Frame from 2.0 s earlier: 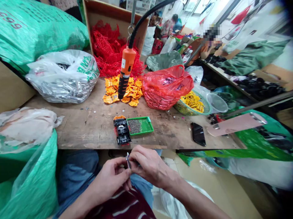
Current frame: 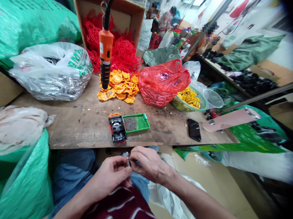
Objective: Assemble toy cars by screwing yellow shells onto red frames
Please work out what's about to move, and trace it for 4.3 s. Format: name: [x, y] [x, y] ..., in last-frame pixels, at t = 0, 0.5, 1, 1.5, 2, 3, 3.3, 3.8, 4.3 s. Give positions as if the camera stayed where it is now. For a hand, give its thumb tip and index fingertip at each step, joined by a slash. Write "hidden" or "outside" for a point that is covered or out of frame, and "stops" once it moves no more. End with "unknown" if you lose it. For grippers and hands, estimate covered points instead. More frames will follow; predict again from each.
left hand: [136, 169]/[134, 173] [135, 170]/[135, 170] [132, 166]/[134, 165] [133, 167]/[135, 167] [135, 169]/[136, 171] [129, 171]/[133, 172] [129, 169]/[132, 169] [125, 172]/[130, 170] [122, 170]/[126, 167]
right hand: [132, 161]/[131, 163] [134, 161]/[135, 162] [134, 159]/[135, 160] [134, 160]/[132, 160] [134, 162]/[133, 163] [131, 165]/[132, 164] [132, 166]/[130, 165] [128, 168]/[130, 171] [129, 165]/[130, 163]

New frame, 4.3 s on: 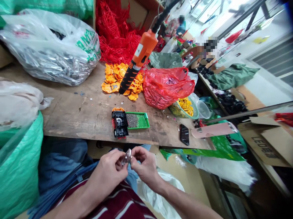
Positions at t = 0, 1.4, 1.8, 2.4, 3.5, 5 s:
small silver toy car part: [127, 157] [123, 153] [122, 154] [122, 157] stops
left hand: [125, 164]/[128, 161] [121, 161]/[124, 157] [122, 161]/[126, 157] [118, 163]/[124, 160] [118, 163]/[123, 158] [120, 167]/[125, 163]
right hand: [131, 159]/[132, 158] [129, 156]/[128, 158] [124, 156]/[127, 155] [126, 161]/[128, 158] [127, 158]/[125, 160] [124, 161]/[124, 161]

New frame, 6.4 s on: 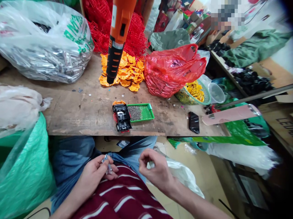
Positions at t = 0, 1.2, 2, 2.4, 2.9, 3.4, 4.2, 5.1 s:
small silver toy car part: [107, 164] [112, 160] [112, 160] [110, 159] [109, 159] [109, 157] [110, 152] [110, 155]
left hand: [113, 157]/[112, 162] [118, 165]/[119, 157] [117, 164]/[117, 158] [117, 162]/[117, 157] [114, 159]/[115, 155] [115, 158]/[116, 152] [116, 155]/[119, 150] [112, 154]/[108, 161]
right hand: [143, 163]/[141, 164] [141, 111]/[139, 111] [138, 111]/[139, 112] [141, 111]/[138, 110] [134, 128]/[132, 126] [114, 166]/[113, 159] [119, 158]/[114, 155] [113, 160]/[114, 158]

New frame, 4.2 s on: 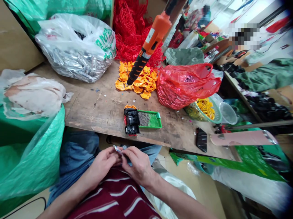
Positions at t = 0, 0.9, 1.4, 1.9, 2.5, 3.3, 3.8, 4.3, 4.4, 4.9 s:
small silver toy car part: [118, 151] [117, 154] [118, 155] [116, 154] [114, 151] [115, 155] [115, 156] [109, 161] stops
left hand: [124, 155]/[127, 151] [120, 153]/[115, 159] [119, 156]/[116, 162] [117, 153]/[115, 159] [120, 157]/[118, 157] [121, 159]/[119, 157] [120, 161]/[119, 161] [114, 169]/[111, 168] [112, 170]/[109, 168] [114, 172]/[110, 169]
right hand: [125, 159]/[121, 155] [120, 159]/[120, 159] [121, 161]/[123, 163] [121, 159]/[122, 160] [123, 160]/[121, 162] [124, 166]/[120, 161] [122, 171]/[119, 166] [120, 171]/[118, 171] [119, 173]/[116, 173] [116, 173]/[115, 175]

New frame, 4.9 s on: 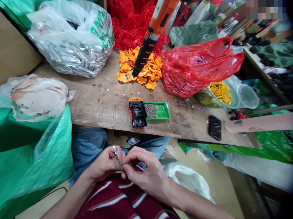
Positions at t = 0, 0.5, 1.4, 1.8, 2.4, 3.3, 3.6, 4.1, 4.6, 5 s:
small silver toy car part: [118, 158] [120, 158] [127, 162] [122, 160] [126, 152] [128, 151] [132, 147] [140, 142] [146, 139] [147, 138]
left hand: [124, 167]/[120, 163] [128, 168]/[123, 165] [132, 173]/[127, 168] [129, 168]/[126, 170] [128, 156]/[127, 161] [130, 155]/[127, 160] [135, 152]/[130, 157] [140, 145]/[137, 151] [148, 138]/[143, 142] [147, 137]/[143, 140]
right hand: [126, 167]/[125, 169] [128, 167]/[127, 170] [133, 172]/[134, 172] [139, 174]/[135, 172] [166, 116]/[165, 116] [160, 111]/[155, 110] [136, 147]/[132, 135] [142, 144]/[135, 128] [149, 136]/[146, 132] [151, 143]/[148, 131]

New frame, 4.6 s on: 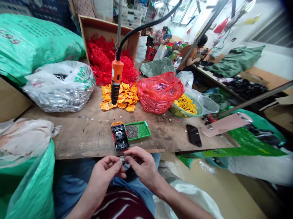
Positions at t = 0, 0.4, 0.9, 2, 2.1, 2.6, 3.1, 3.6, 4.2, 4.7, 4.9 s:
small silver toy car part: [124, 162] [126, 161] [132, 136] [102, 153] [100, 156] [111, 150] [107, 153] [111, 154] [109, 156] stops
red, yellow and black toy car: [120, 137] [120, 137] [120, 137] [104, 150] [102, 151] [105, 157] [100, 161] [98, 161] [99, 163] stops
left hand: [124, 161]/[122, 165] [125, 160]/[123, 163] [115, 145]/[111, 144] [95, 145]/[102, 143] [96, 148]/[102, 146] [97, 153]/[103, 151] [92, 153]/[103, 151] [90, 153]/[102, 152] [91, 154]/[105, 151] [91, 154]/[108, 152] [92, 155]/[108, 152]
right hand: [127, 159]/[125, 155] [131, 166]/[124, 154] [133, 140]/[131, 133] [107, 160]/[104, 151] [104, 164]/[101, 154] [110, 156]/[111, 147] [107, 157]/[106, 149] [112, 159]/[111, 154] [111, 162]/[111, 158] [111, 164]/[110, 162] [111, 163]/[111, 162]

